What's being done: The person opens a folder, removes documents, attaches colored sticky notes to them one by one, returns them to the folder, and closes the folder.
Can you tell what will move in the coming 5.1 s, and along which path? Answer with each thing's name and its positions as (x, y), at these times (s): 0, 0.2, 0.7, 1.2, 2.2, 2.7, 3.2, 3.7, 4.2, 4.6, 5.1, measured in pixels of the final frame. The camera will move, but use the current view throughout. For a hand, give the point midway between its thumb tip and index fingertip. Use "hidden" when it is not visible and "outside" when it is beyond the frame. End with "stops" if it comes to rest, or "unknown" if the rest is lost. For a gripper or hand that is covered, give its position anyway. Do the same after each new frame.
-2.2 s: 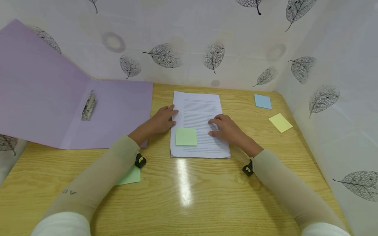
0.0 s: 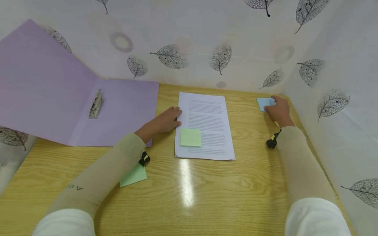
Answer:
blue sticky note pad: (266, 104) (265, 104) (263, 106) (254, 104) (199, 122) (197, 123) (200, 131) (198, 130) (193, 128) (194, 126) (181, 128)
single blue sticky note: hidden hidden hidden hidden hidden hidden (199, 120) (198, 122) (202, 122) (207, 115) (218, 107)
right hand: (269, 101) (268, 102) (267, 102) (259, 98) (200, 122) (201, 122) (201, 121) (201, 123) (205, 119) (212, 114) (226, 105)

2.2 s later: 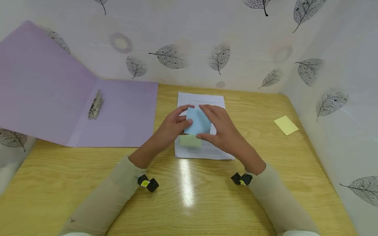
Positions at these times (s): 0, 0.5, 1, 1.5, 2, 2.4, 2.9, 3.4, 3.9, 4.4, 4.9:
blue sticky note pad: (198, 121) (196, 123) (199, 130) (197, 130) (193, 127) (193, 125) (179, 127) (122, 145) (90, 166) stops
single blue sticky note: hidden hidden (198, 119) (198, 122) (201, 122) (206, 114) (217, 107) (217, 106) (216, 107) stops
left hand: (194, 113) (191, 111) (194, 117) (192, 117) (189, 118) (186, 117) (171, 117) (111, 134) (80, 154) (78, 152) (154, 125)
right hand: (199, 121) (200, 122) (201, 121) (200, 123) (204, 119) (211, 114) (225, 104) (225, 104) stops

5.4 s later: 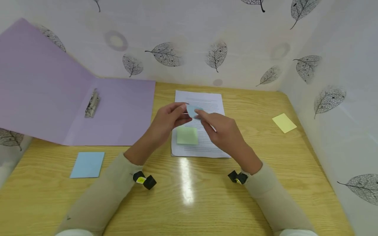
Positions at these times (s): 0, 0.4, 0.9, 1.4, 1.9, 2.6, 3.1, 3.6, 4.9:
single blue sticky note: (194, 111) (193, 118) (201, 121) (207, 116) (210, 117) stops
left hand: (187, 106) (185, 108) (191, 110) (200, 106) (202, 109) (202, 110) (199, 109) (199, 109) (200, 151)
right hand: (198, 117) (192, 126) (210, 111) (215, 107) (216, 110) (215, 111) (219, 112) (222, 111) (222, 116)

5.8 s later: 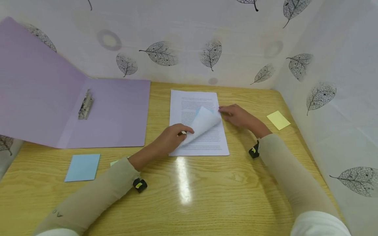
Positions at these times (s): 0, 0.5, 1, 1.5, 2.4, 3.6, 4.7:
printed sheet of paper: (196, 119) (192, 115) (181, 105) (152, 97) (129, 102) stops
left hand: (190, 135) (181, 125) (165, 114) (128, 108) (97, 114) (170, 126) (173, 132)

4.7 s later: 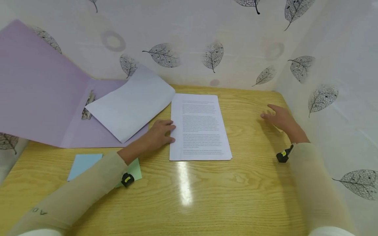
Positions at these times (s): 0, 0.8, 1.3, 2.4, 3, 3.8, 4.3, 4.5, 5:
yellow sticky note pad: hidden (277, 119) (277, 120) (274, 122) (262, 115) (203, 133) (195, 125) stops
left hand: (175, 133) (175, 133) (174, 132) (174, 133) (175, 126) (196, 119) (191, 116) (191, 116) (186, 113)
right hand: (264, 109) (276, 117) (277, 118) (275, 117) (266, 108) (204, 122) (197, 127) stops

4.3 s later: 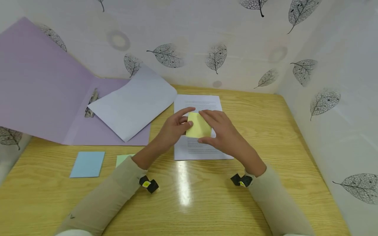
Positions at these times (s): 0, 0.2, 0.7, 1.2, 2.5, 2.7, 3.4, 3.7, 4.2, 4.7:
yellow sticky note pad: (198, 125) (198, 125) (196, 124) (195, 126) (198, 128) (197, 127) (191, 124) (190, 121) (169, 124) (89, 147)
single yellow sticky note: hidden hidden hidden (195, 114) (203, 120) (202, 119) (206, 113) (209, 111) (221, 103) (218, 104)
left hand: (194, 116) (194, 116) (189, 113) (188, 116) (193, 115) (191, 115) (185, 112) (183, 110) (160, 114) (77, 136)
right hand: (200, 127) (198, 127) (198, 128) (199, 123) (205, 118) (205, 117) (209, 114) (213, 112) (226, 105) (223, 106)

